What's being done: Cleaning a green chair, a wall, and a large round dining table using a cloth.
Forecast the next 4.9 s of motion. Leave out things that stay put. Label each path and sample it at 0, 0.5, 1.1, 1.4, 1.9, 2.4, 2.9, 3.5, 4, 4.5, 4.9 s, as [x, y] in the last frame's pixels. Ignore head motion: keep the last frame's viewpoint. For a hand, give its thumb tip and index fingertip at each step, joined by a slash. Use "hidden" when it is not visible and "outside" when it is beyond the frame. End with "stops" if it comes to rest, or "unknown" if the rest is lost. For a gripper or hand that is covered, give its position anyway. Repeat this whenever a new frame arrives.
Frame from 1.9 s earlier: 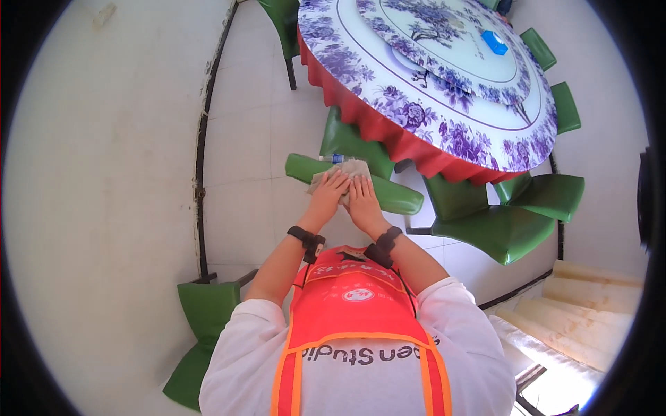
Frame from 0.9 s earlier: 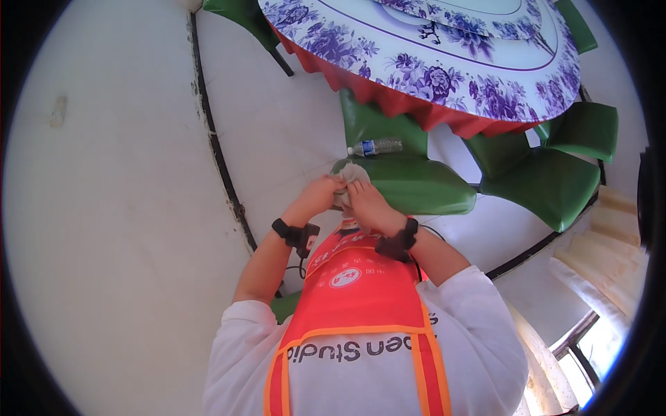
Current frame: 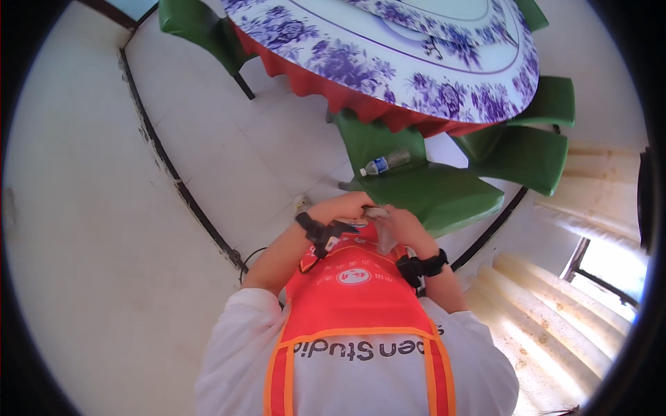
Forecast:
gray-beige cleaning cloth: [380, 224] [307, 163] [306, 54] [334, 50] [342, 60] [264, 13] [270, 9] [349, 35] [369, 53] [352, 40] [276, 9]
left hand: [368, 219]/[375, 210] [292, 167]/[308, 153] [289, 73]/[302, 57] [310, 62]/[325, 52] [345, 78]/[361, 67] [264, 27]/[272, 15] [270, 22]/[281, 10] [341, 53]/[356, 39] [363, 79]/[381, 70] [346, 56]/[356, 53] [275, 23]/[284, 19]
right hand: [378, 219]/[381, 213] [313, 169]/[313, 151] [321, 68]/[312, 54] [356, 62]/[347, 51] [360, 71]/[367, 60] [267, 20]/[276, 8] [280, 14]/[285, 4] [371, 57]/[378, 46] [395, 72]/[403, 60] [361, 55]/[366, 46] [288, 19]/[291, 11]

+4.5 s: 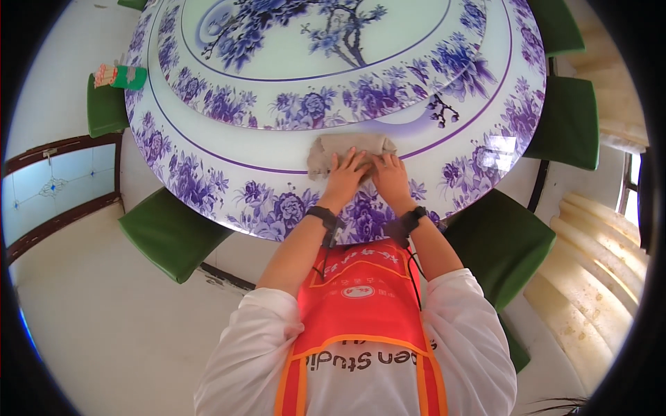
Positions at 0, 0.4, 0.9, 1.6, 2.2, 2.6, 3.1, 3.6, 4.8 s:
gray-beige cleaning cloth: [351, 153] [241, 169] [296, 155] [457, 158] [357, 144] [247, 195] [355, 153] [411, 124] [263, 194]
left hand: [359, 178]/[366, 166] [256, 183]/[260, 171] [310, 172]/[318, 162] [466, 181]/[472, 175] [361, 165]/[371, 159] [247, 209]/[256, 201] [350, 173]/[366, 156] [408, 139]/[417, 116] [272, 208]/[277, 192]
right hand: [375, 172]/[373, 156] [267, 176]/[260, 164] [326, 158]/[324, 150] [476, 178]/[478, 174] [378, 163]/[383, 156] [271, 212]/[273, 200] [377, 168]/[379, 164] [434, 129]/[437, 125] [286, 203]/[289, 198]

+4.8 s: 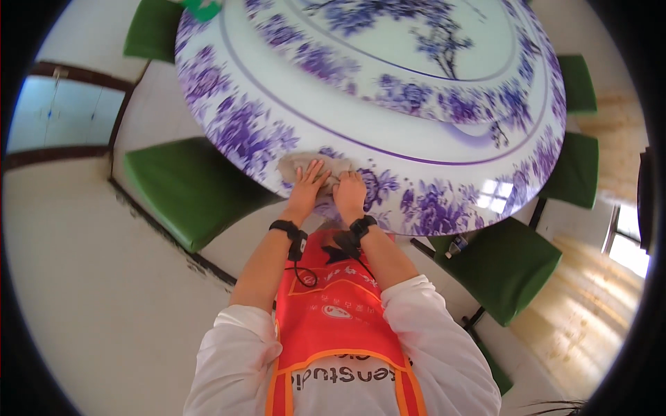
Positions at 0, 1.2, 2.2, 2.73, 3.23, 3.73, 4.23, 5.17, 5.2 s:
gray-beige cleaning cloth: [315, 171] [224, 81] [229, 106] [289, 156] [312, 267] [194, 262] [126, 167] [189, 226] [194, 228]
left hand: [321, 188]/[332, 171] [226, 100]/[231, 75] [242, 113]/[239, 93] [306, 171]/[306, 150] [298, 256]/[316, 245] [190, 280]/[195, 259] [121, 175]/[120, 163] [194, 237]/[202, 230] [201, 243]/[210, 237]
right hand: [341, 185]/[345, 181] [237, 75]/[242, 72] [254, 98]/[255, 95] [318, 165]/[320, 160] [334, 268]/[334, 267] [212, 252]/[208, 248] [136, 168]/[131, 164] [199, 239]/[205, 235] [209, 247]/[214, 244]

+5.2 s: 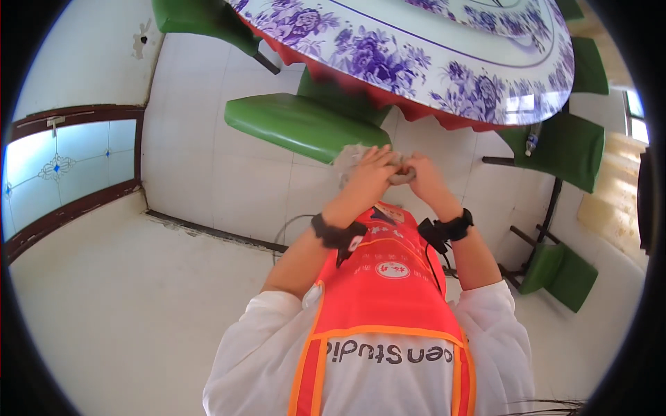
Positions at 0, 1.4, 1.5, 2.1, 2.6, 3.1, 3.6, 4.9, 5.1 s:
gray-beige cleaning cloth: [366, 164] [553, 254] [561, 250] [572, 262] [573, 275] [578, 281] [585, 276] [588, 276] [582, 289]
left hand: [382, 177]/[395, 164] [559, 247]/[561, 250] [567, 245]/[570, 248] [571, 251]/[573, 256] [580, 264]/[583, 267] [581, 280]/[580, 279] [588, 275]/[588, 274] [589, 270]/[591, 274] [583, 281]/[583, 286]
right hand: [395, 177]/[398, 172] [546, 254]/[550, 249] [555, 252]/[557, 247] [572, 268]/[574, 260] [572, 276]/[573, 273] [578, 283]/[576, 283] [582, 277]/[581, 276] [587, 273]/[586, 279] [582, 287]/[580, 294]

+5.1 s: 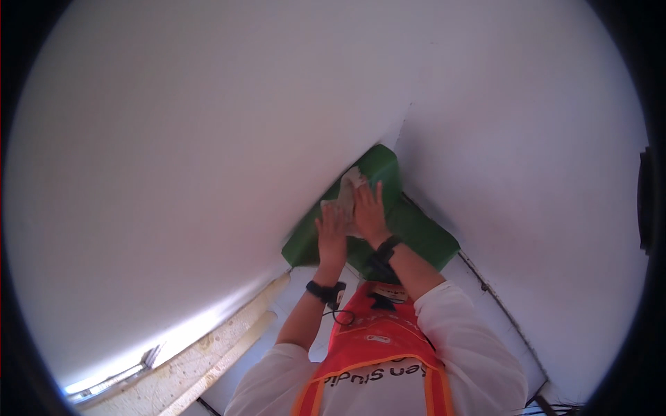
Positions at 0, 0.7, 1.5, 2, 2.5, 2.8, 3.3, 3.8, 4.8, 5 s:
gray-beige cleaning cloth: [346, 198] [318, 267] [408, 328] [354, 351] [233, 349] [222, 368] [96, 362] [72, 359] [111, 329] [224, 309]
cream floral curtain panel: [193, 369] [193, 369] [193, 369] [193, 369] [193, 369] [193, 369] [113, 392] [105, 390] [110, 370] [107, 366]
left hand: [342, 229]/[341, 208] [308, 258]/[320, 247] [400, 336]/[403, 322] [343, 349]/[340, 337] [235, 358]/[227, 348] [212, 371]/[189, 362] [166, 382]/[145, 381] [169, 373]/[155, 369] [204, 356]/[194, 350] [217, 355]/[211, 350]
right hand: [347, 208]/[355, 183] [327, 276]/[332, 275] [420, 326]/[426, 308] [366, 344]/[367, 335] [241, 363]/[235, 355] [223, 365]/[215, 369] [103, 358]/[86, 363] [81, 360]/[65, 366] [115, 336]/[106, 337] [221, 315]/[217, 310]

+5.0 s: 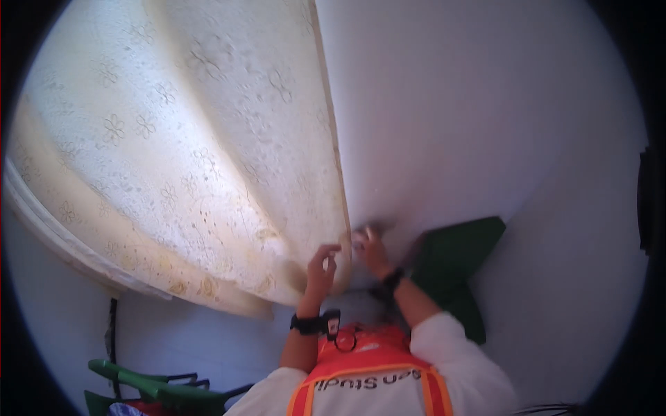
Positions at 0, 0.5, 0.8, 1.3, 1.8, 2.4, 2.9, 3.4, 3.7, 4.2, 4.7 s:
gray-beige cleaning cloth: [364, 237] [402, 264] [412, 272] [366, 112] [357, 192] [365, 173] [373, 142] [354, 190] [346, 114] [359, 218] [343, 152]
cream floral curtain panel: [198, 161] [213, 186] [233, 188] [230, 169] [231, 168] [239, 172] [233, 181] [232, 173] [226, 177] [237, 176] [229, 175]
left hand: [329, 260]/[336, 249] [324, 242]/[286, 220] [349, 236]/[353, 208] [331, 214]/[341, 186] [348, 247]/[348, 223] [326, 239]/[337, 224] [316, 209]/[315, 193] [340, 211]/[344, 190] [322, 130]/[331, 106] [341, 229]/[343, 221] [323, 171]/[325, 157]
right hand: [355, 241]/[356, 235] [407, 266]/[411, 256] [417, 276]/[426, 269] [338, 128]/[326, 107] [339, 203]/[327, 190] [332, 194]/[322, 177] [347, 164]/[339, 142] [355, 207]/[346, 191] [356, 123]/[342, 102] [357, 229]/[351, 222] [343, 175]/[336, 157]

